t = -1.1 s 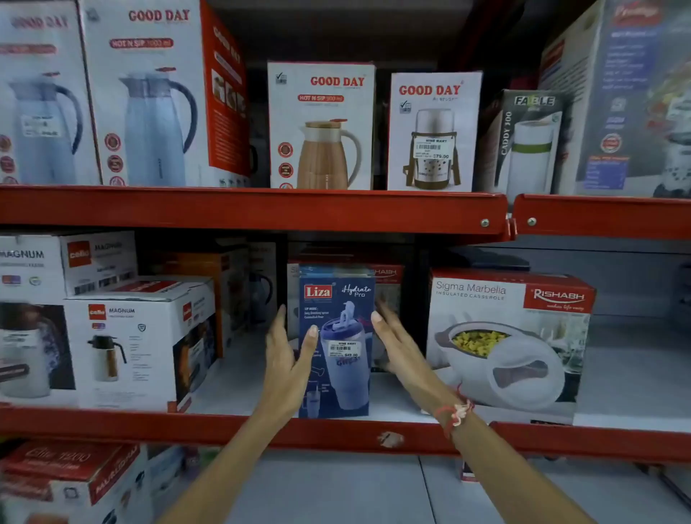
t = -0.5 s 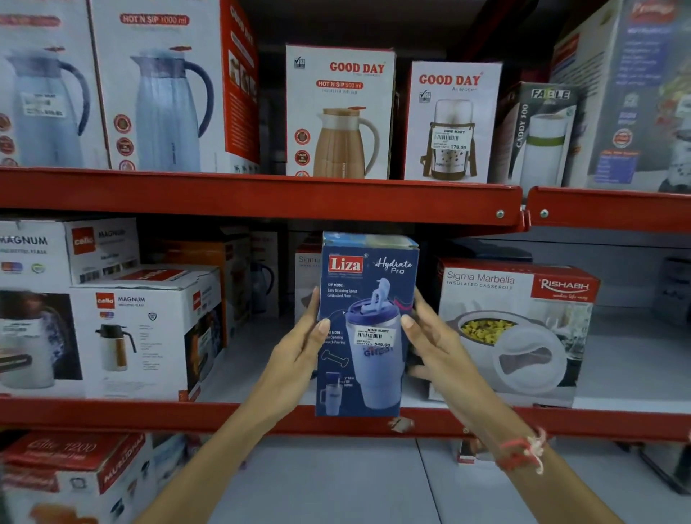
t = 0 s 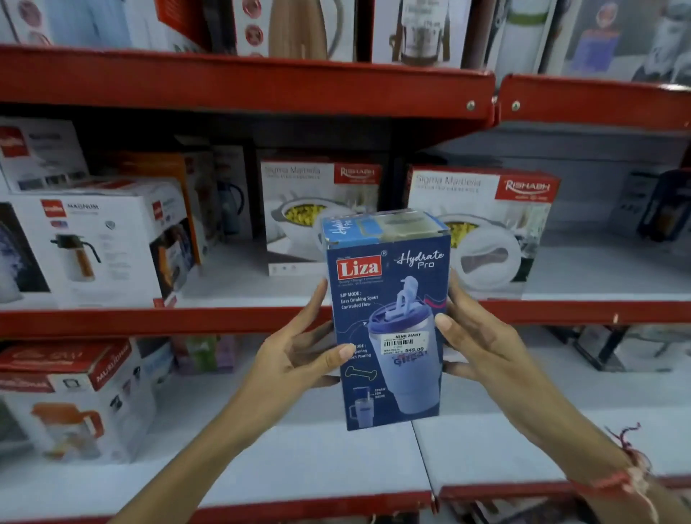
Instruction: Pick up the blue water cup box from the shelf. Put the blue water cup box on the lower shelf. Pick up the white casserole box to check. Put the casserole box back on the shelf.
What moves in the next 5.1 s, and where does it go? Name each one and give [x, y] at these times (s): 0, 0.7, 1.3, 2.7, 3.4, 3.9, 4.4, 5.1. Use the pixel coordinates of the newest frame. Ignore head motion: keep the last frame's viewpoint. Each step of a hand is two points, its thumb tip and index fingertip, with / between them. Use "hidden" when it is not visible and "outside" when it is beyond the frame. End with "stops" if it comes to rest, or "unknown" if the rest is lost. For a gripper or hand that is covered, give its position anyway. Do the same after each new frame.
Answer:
blue Liza water cup box: [389, 322] [402, 406] [400, 416] [399, 403] stops
white and red casserole box: [484, 230] [484, 230] [484, 230] [460, 217] [420, 238] [342, 227] [337, 238] [331, 236]
left hand: [349, 352]/[323, 278] [377, 438]/[358, 390] [376, 453]/[355, 397] [395, 230]/[381, 197] [324, 259]/[323, 210] [281, 238]/[268, 206] [277, 251]/[267, 223] [274, 251]/[263, 220]
right hand: [442, 323]/[434, 268] [433, 432]/[431, 392] [434, 431]/[433, 391] [518, 220]/[507, 200] [513, 242]/[497, 200] [401, 234]/[407, 205] [391, 242]/[399, 215] [387, 239]/[396, 210]

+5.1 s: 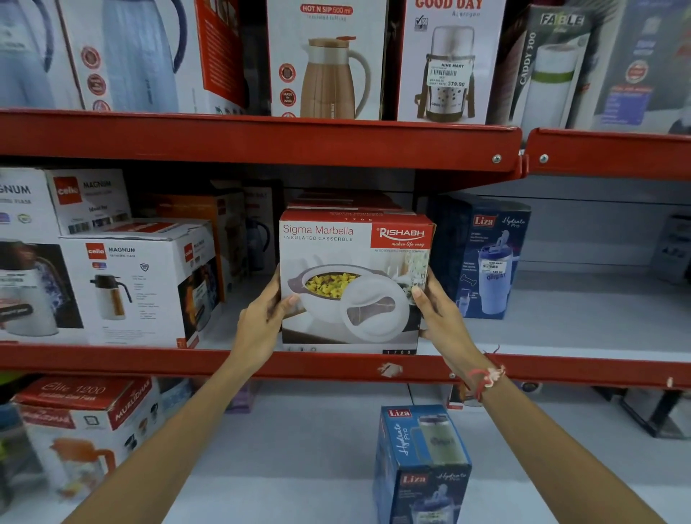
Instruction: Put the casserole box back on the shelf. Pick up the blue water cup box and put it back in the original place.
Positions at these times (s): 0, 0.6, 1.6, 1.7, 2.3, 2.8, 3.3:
blue Liza water cup box: [422, 472] [422, 472] [443, 484] [448, 465] [499, 361] [529, 315] [533, 277]
left hand: [296, 295]/[286, 263] [346, 421]/[344, 402] [417, 523]/[394, 451] [417, 509]/[399, 437] [446, 381]/[449, 310] [492, 316]/[471, 263] [511, 273]/[489, 239]
right hand: [410, 287]/[419, 257] [473, 437]/[468, 414] [488, 507]/[481, 451] [500, 492]/[491, 429] [608, 368]/[582, 280] [612, 307]/[580, 255] [582, 263]/[564, 241]

